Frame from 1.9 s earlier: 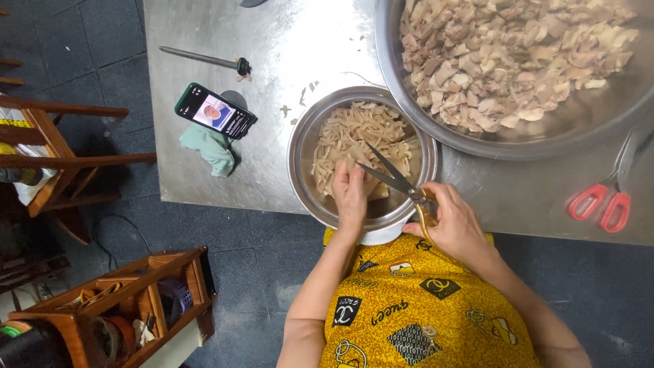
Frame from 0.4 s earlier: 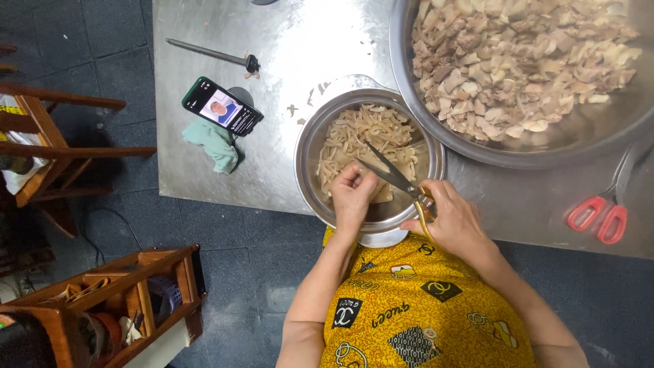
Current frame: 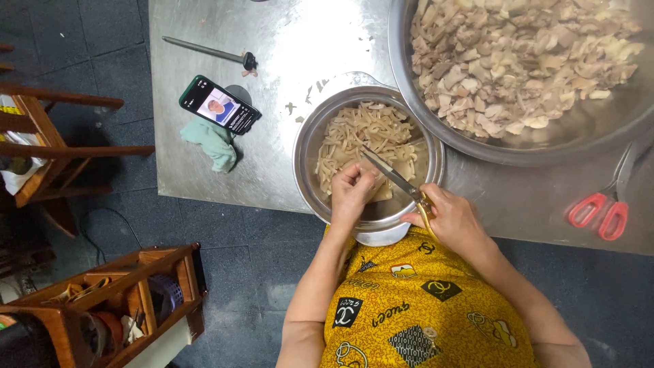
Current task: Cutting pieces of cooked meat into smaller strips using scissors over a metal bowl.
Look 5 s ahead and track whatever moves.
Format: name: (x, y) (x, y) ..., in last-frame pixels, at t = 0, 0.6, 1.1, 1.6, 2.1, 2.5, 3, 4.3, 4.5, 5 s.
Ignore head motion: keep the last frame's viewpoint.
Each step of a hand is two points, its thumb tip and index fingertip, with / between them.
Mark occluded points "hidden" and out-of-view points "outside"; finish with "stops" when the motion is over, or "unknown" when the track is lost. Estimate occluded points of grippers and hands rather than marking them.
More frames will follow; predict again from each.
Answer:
left hand: (376, 169)/(371, 177) (370, 166)/(363, 160) (377, 173)/(373, 169) (379, 173)/(376, 172) (369, 161)/(370, 154) (379, 169)/(376, 162) (380, 169)/(378, 163) (374, 162)/(367, 155) stops

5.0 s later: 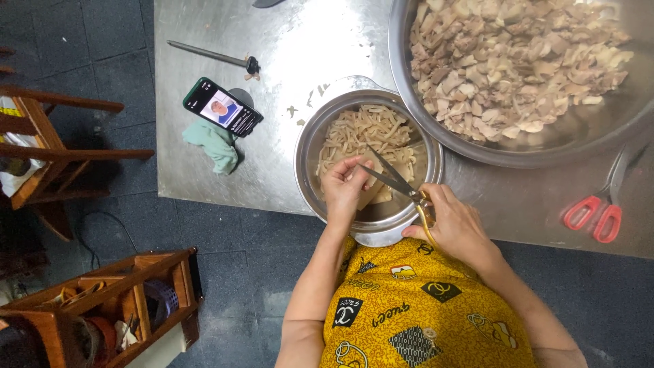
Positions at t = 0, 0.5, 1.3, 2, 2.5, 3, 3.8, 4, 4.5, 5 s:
left hand: (371, 162)/(364, 155) (376, 167)/(371, 161) (380, 173)/(378, 164) (365, 164)/(359, 153) (375, 165)/(369, 156) (365, 163)/(360, 158) (371, 166)/(367, 159) (369, 164)/(365, 157) (373, 164)/(370, 156) (367, 161)/(362, 157)
right hand: (400, 229)/(421, 191) (403, 222)/(417, 202) (401, 225)/(421, 192) (406, 223)/(420, 198) (402, 225)/(417, 191) (405, 222)/(416, 202) (401, 221)/(412, 199) (403, 222)/(415, 204) (400, 227)/(418, 192) (404, 222)/(416, 204)

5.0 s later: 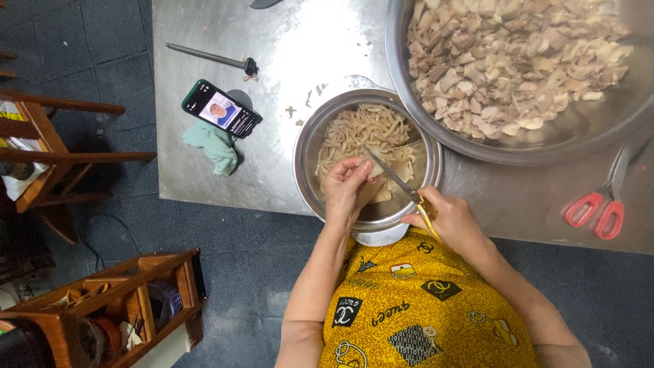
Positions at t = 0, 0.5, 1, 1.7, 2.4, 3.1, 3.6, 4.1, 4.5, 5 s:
gold-handled scissors: (413, 194) (413, 192) (413, 194) (412, 193) (413, 196) (413, 195) (413, 196) (412, 195) (412, 194) (426, 187)
left hand: (367, 161)/(362, 156) (368, 164)/(365, 156) (368, 164)/(366, 158) (369, 165)/(365, 155) (365, 166)/(361, 160) (369, 163)/(363, 154) (367, 166)/(364, 160) (366, 168)/(366, 163) (379, 177)/(379, 173) (371, 183)/(364, 172)
right hand: (404, 221)/(416, 202) (402, 225)/(419, 190) (404, 222)/(417, 200) (401, 225)/(417, 192) (403, 224)/(415, 204) (404, 227)/(415, 194) (400, 225)/(418, 195) (405, 219)/(423, 196) (402, 219)/(421, 196) (420, 216)/(421, 193)

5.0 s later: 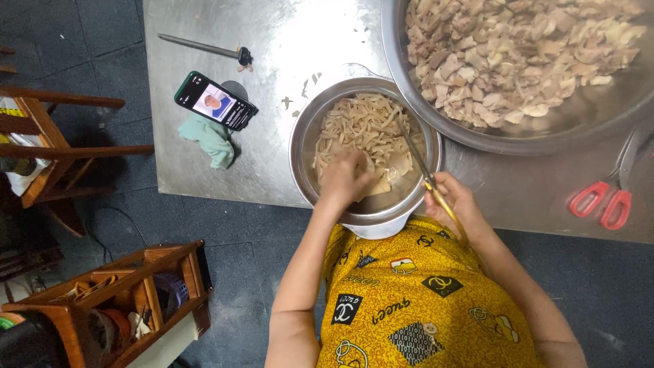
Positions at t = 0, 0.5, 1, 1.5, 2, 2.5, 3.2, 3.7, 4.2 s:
gold-handled scissors: (427, 179) (429, 184) (416, 193) (418, 195) (418, 196) (417, 195) (416, 195) (420, 196) (413, 195)
flat piece of cooked pork skin: hidden (366, 177) (367, 163) (372, 170) (377, 174) (372, 175) (375, 177) (369, 181) (374, 173)
left hand: (370, 175)/(363, 164) (375, 169)/(361, 167) (366, 166)/(361, 136) (375, 173)/(361, 128) (380, 180)/(368, 130) (373, 171)/(370, 156) (377, 173)/(375, 164) stops
right hand: (421, 209)/(422, 185) (426, 211)/(422, 193) (413, 236)/(420, 192) (419, 244)/(423, 192) (415, 239)/(421, 193) (416, 224)/(424, 202) (409, 229)/(415, 195) (414, 227)/(421, 204) (413, 228)/(413, 196)

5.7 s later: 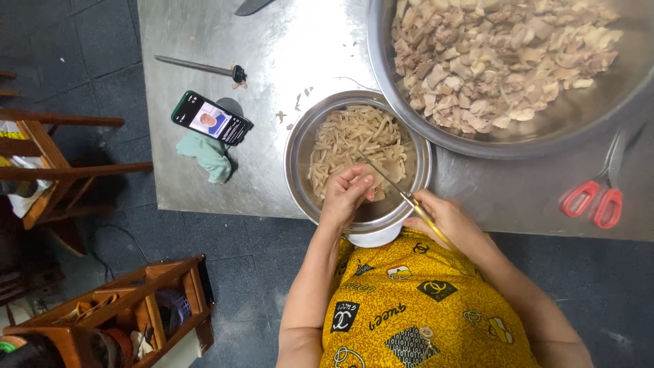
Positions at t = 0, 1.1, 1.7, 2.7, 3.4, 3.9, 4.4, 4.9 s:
right hand: (403, 224)/(406, 204) (401, 228)/(410, 209) (405, 240)/(412, 201) (408, 233)/(412, 205) (402, 229)/(411, 210) (410, 239)/(413, 201) (403, 231)/(411, 210) (409, 239)/(411, 203)

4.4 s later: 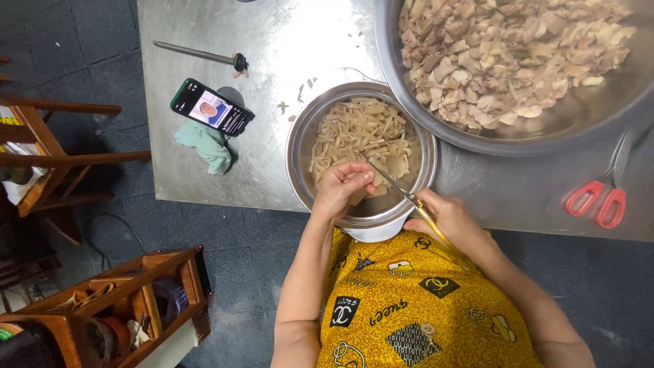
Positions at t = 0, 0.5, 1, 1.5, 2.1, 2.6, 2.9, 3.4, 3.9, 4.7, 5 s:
gold-handled scissors: (411, 197) (412, 198) (412, 199) (411, 197) (410, 198) (430, 191) (428, 195) (429, 197) stops
left hand: (372, 175)/(371, 166) (372, 172)/(372, 165) (374, 174)/(373, 171) (371, 170)/(371, 162) (369, 169)/(368, 164) (350, 172)/(342, 159) (348, 164)/(343, 157) (351, 163)/(340, 158) (336, 155)/(333, 153) (332, 152)/(329, 152) (334, 159)/(329, 160)
right hand: (405, 227)/(413, 206) (411, 236)/(413, 199) (406, 231)/(413, 204) (405, 237)/(414, 196) (404, 228)/(411, 206) (423, 224)/(426, 191) (421, 229)/(424, 198) stops

